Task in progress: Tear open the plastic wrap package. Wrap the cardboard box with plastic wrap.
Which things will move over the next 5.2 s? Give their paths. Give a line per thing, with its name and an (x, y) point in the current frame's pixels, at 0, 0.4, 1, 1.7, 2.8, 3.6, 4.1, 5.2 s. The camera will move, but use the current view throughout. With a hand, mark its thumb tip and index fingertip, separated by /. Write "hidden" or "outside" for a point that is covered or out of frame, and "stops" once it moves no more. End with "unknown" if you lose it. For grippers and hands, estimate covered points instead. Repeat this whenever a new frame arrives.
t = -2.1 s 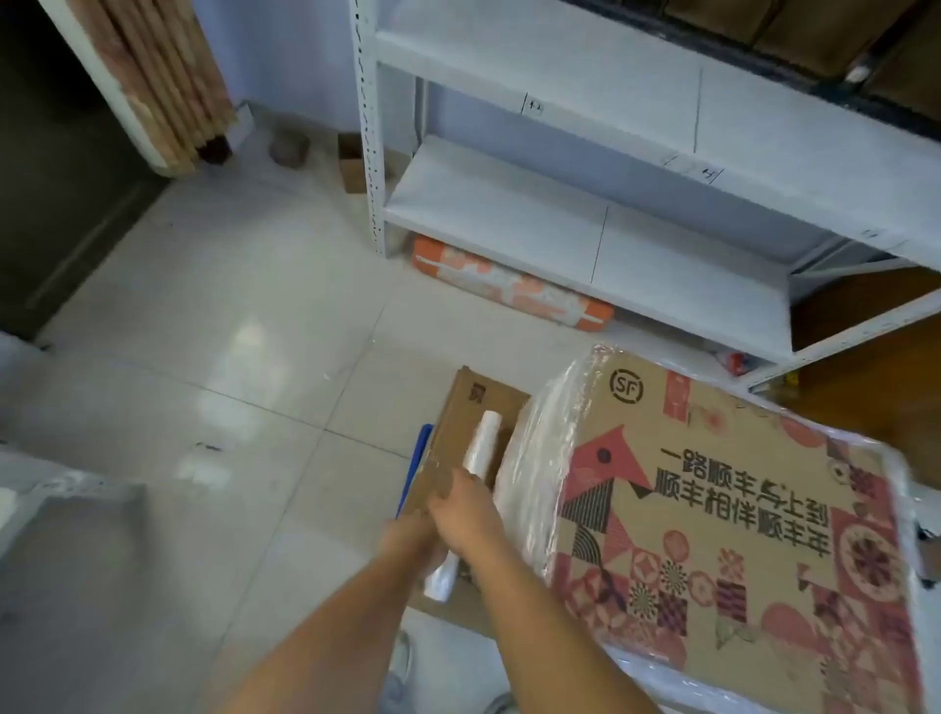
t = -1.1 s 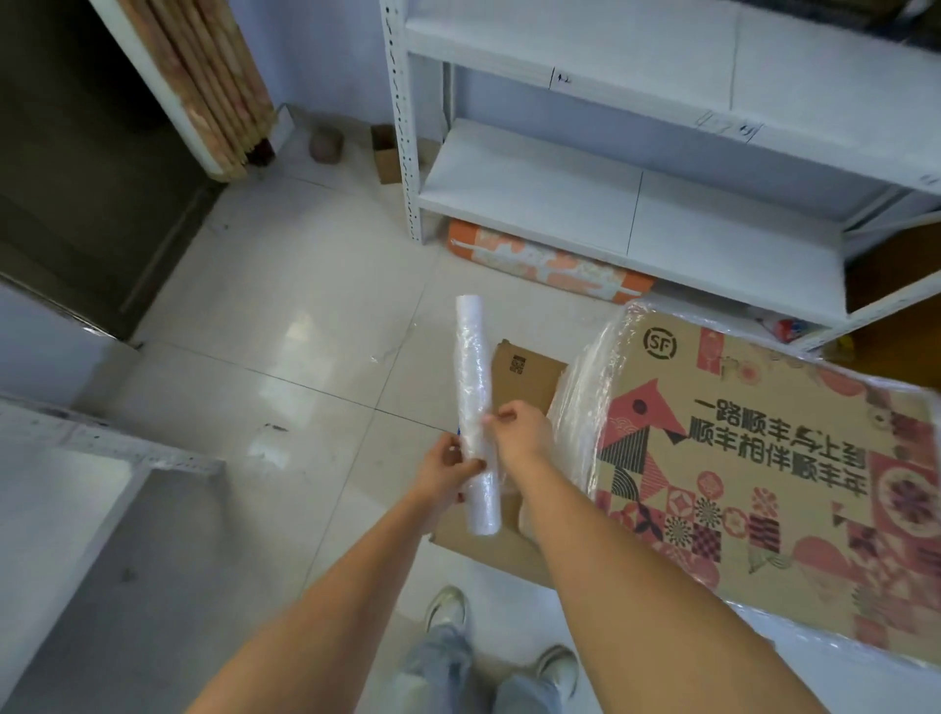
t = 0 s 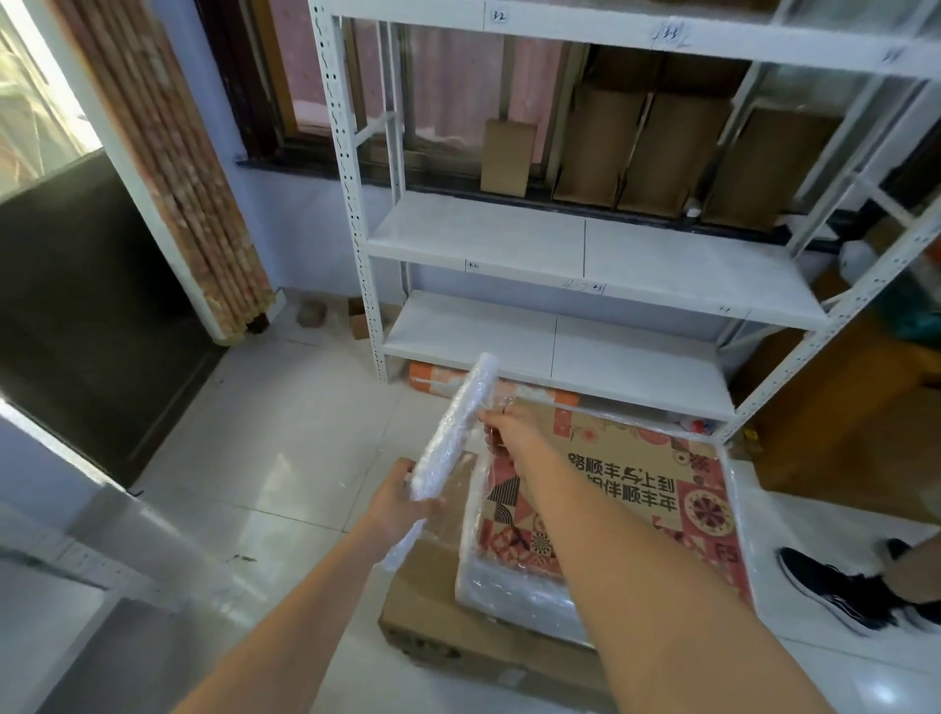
roll of clear plastic wrap: (443, 456) (440, 454) (457, 451) (443, 464) (488, 491) (548, 574) (508, 632) (511, 641)
left hand: (446, 504)/(421, 479) (433, 505)/(409, 476) (446, 507)/(415, 480) (451, 494)/(413, 509) (453, 506)/(469, 533) (466, 502)/(461, 514) (425, 532)/(442, 545) (426, 569)/(434, 577)
right hand: (474, 417)/(476, 424) (487, 431)/(488, 433) (505, 396)/(503, 399) (551, 444)/(540, 460) (485, 491)/(493, 465) (541, 493)/(556, 480) (513, 508)/(530, 528) (501, 655)/(516, 617)

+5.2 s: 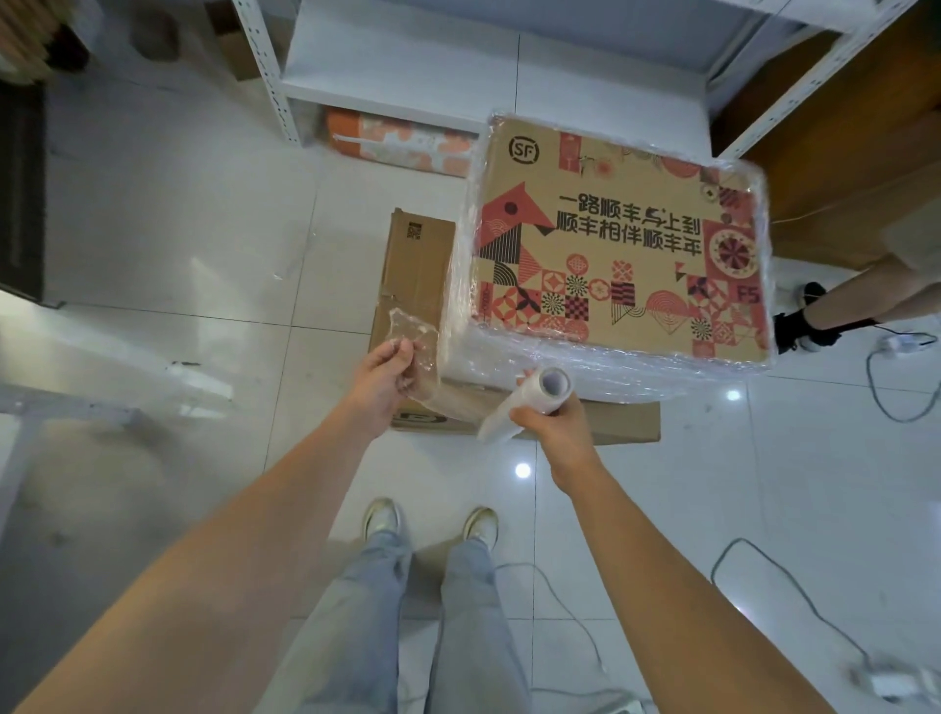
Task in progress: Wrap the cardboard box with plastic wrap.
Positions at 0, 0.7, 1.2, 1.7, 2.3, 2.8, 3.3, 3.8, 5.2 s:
roll of clear plastic wrap: (525, 405) (537, 391) (545, 386) (539, 386) (537, 385) (535, 381) (536, 379) stops
left hand: (412, 346)/(428, 352) (425, 305)/(436, 308) (449, 292)/(457, 293) (439, 253)/(462, 287) (504, 259)/(442, 234) (447, 289)/(468, 334) (437, 356)/(449, 351) (447, 377)/(442, 368) (425, 358)/(435, 359)
right hand: (513, 418)/(523, 381) (528, 384)/(548, 374) (532, 374)/(555, 370) (532, 371)/(553, 370) (536, 366)/(554, 362) (536, 368)/(548, 358) (535, 364)/(550, 354) (538, 366)/(547, 360) (540, 369)/(551, 363)

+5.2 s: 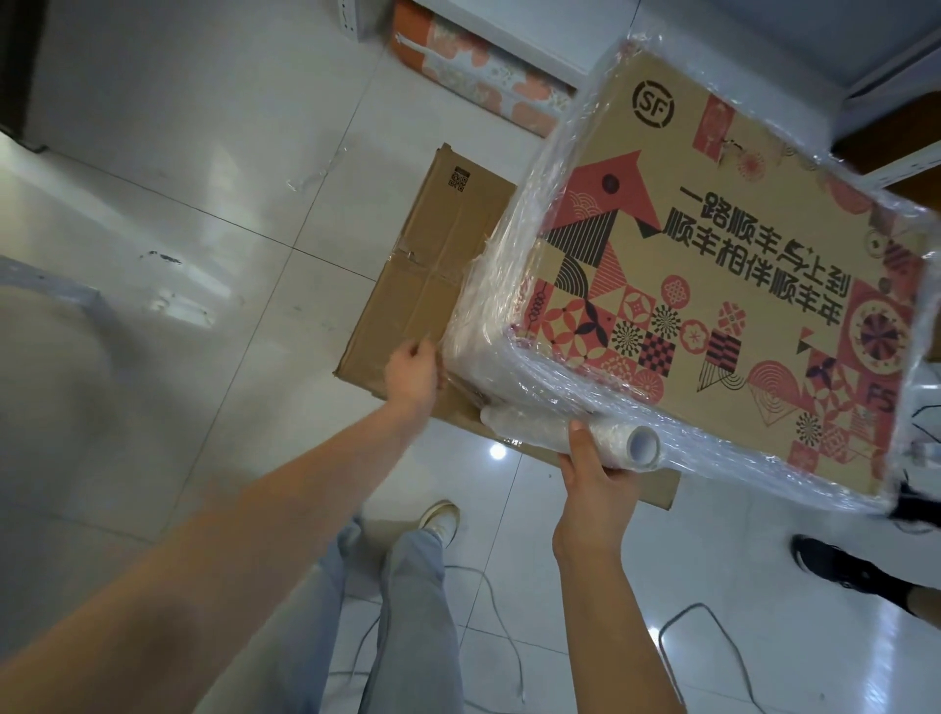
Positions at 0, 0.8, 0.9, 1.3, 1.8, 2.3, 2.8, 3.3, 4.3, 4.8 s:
roll of clear plastic wrap: (569, 434) (571, 431) (568, 434) (571, 436) (572, 432) (573, 429) (556, 426) (577, 461) (632, 478) (642, 486)
left hand: (427, 350)/(439, 357) (587, 244)/(521, 245) (578, 258)/(544, 266) (571, 270)/(516, 278) (462, 318)/(484, 352) (455, 243)/(448, 276) (585, 283)/(535, 259) (591, 288)/(535, 276) (586, 303)/(544, 261) (639, 252)/(558, 222)
right hand: (571, 420)/(587, 416) (572, 417)/(582, 414) (566, 420)/(579, 416) (569, 419)/(580, 416) (573, 418)/(581, 413) (565, 457)/(579, 438) (590, 424)/(543, 429) (595, 451)/(556, 450) (638, 455)/(598, 467) (639, 456)/(631, 474)

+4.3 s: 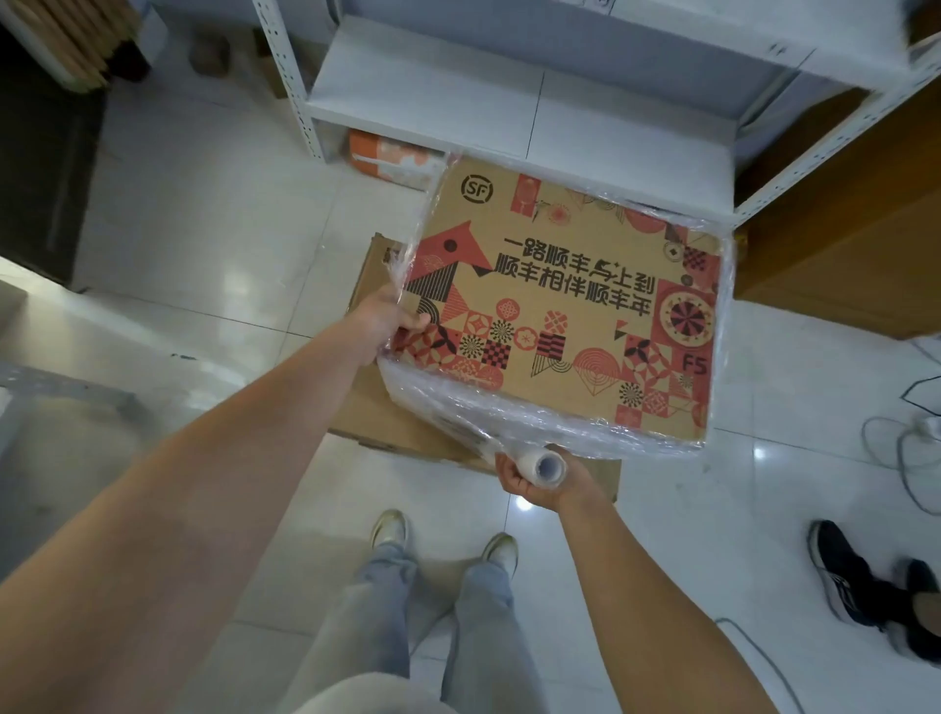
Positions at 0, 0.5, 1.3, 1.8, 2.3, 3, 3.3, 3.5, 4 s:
roll of clear plastic wrap: (528, 461) (530, 463) (549, 458) (572, 460) (585, 468) (602, 487) (613, 491) (629, 492) (638, 516)
left hand: (438, 327)/(419, 304) (470, 286)/(422, 276) (485, 306)/(487, 256) (519, 326)/(482, 266) (516, 327)/(478, 269) (531, 326)/(526, 298) (608, 314)/(526, 288) (610, 321)/(526, 296) (607, 321)/(526, 297)
right hand: (525, 440)/(504, 458) (524, 440)/(518, 455) (541, 442)/(530, 453) (564, 449)/(561, 450) (574, 462)/(571, 462) (601, 466)/(593, 476) (614, 472)/(617, 478) (623, 464)/(624, 480) (621, 472)/(626, 496)

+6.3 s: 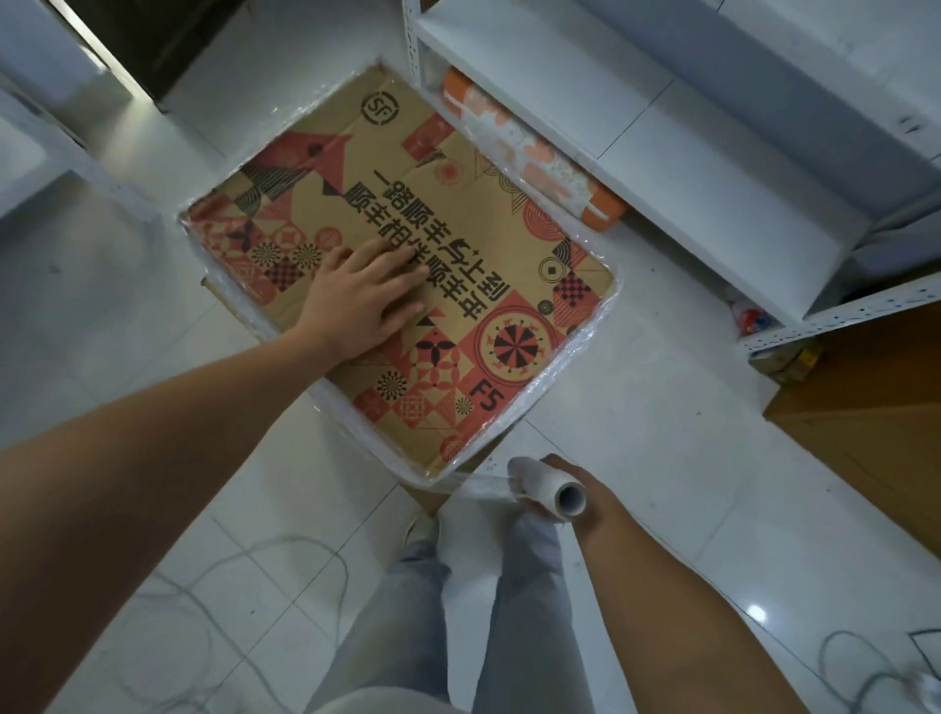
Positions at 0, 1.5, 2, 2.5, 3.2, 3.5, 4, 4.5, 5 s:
roll of clear plastic wrap: (545, 486) (607, 453) (635, 425) (647, 408) (662, 371) (662, 357) (655, 302) (621, 275) (585, 248)
left hand: (419, 303)/(418, 273) (478, 288)/(421, 280) (479, 290)/(422, 279) (476, 292)/(419, 291) (499, 268)/(447, 260) (496, 271)/(441, 260) (494, 274)/(442, 264) (492, 285)/(448, 277) (489, 288)/(447, 274)
right hand: (515, 477)/(529, 487) (576, 417)/(585, 439) (607, 381)/(596, 397) (602, 373)/(614, 398) (637, 352)/(644, 373) (623, 347)/(630, 356) (617, 308)/(623, 313) unknown

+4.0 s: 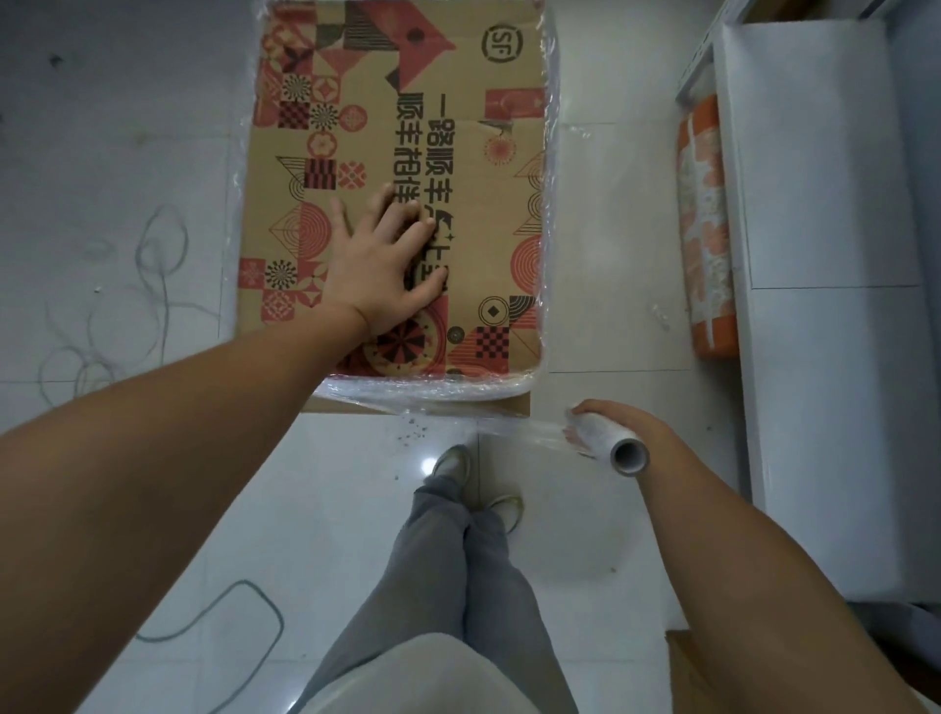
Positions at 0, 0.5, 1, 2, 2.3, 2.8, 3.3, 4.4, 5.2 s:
roll of clear plastic wrap: (606, 440) (600, 388) (593, 336) (625, 363) (651, 325) (663, 313) (673, 292) (674, 223) (663, 196)
left hand: (442, 270)/(424, 225) (437, 279)/(420, 241) (435, 279)/(423, 237) (479, 216)/(437, 227) (478, 214)/(441, 228) (481, 217)/(445, 230) (473, 222)/(442, 231) stops

